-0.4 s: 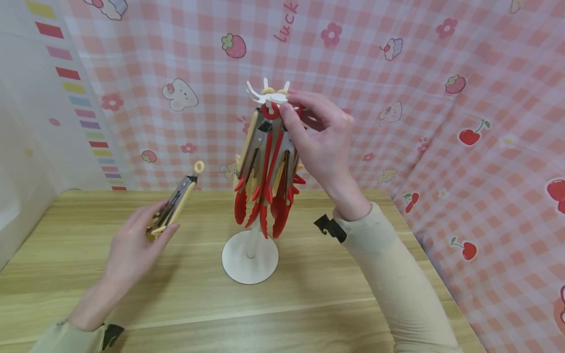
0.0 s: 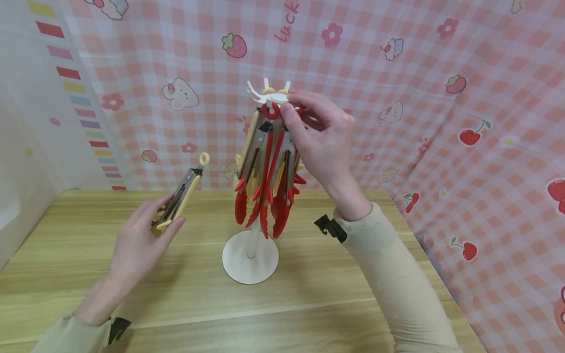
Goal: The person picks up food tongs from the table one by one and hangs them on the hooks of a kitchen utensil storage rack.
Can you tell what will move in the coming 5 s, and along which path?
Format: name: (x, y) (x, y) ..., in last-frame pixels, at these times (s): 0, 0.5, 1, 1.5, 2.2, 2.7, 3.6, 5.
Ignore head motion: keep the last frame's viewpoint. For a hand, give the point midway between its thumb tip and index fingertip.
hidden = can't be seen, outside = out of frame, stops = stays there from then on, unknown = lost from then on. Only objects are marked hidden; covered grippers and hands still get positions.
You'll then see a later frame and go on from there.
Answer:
yellow and steel food tongs: (178, 202) (188, 190) (197, 179) (204, 170) (207, 160) (209, 149) (217, 141) (225, 140)
left hand: (182, 206) (191, 195) (200, 185) (207, 177) (211, 167) (212, 159) (219, 149) (226, 148)

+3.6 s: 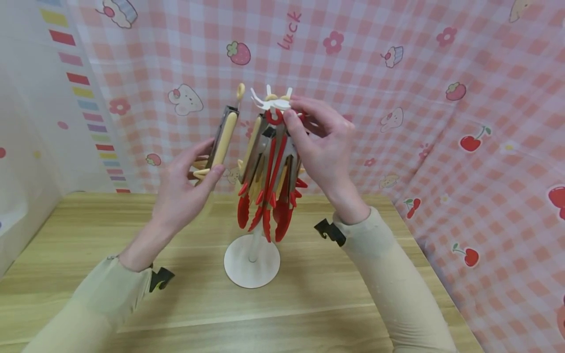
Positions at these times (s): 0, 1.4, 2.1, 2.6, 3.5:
yellow and steel food tongs: (221, 145) (229, 144) (229, 145) (234, 150) (244, 155)
left hand: (222, 153) (229, 152) (231, 153) (234, 157) (244, 162)

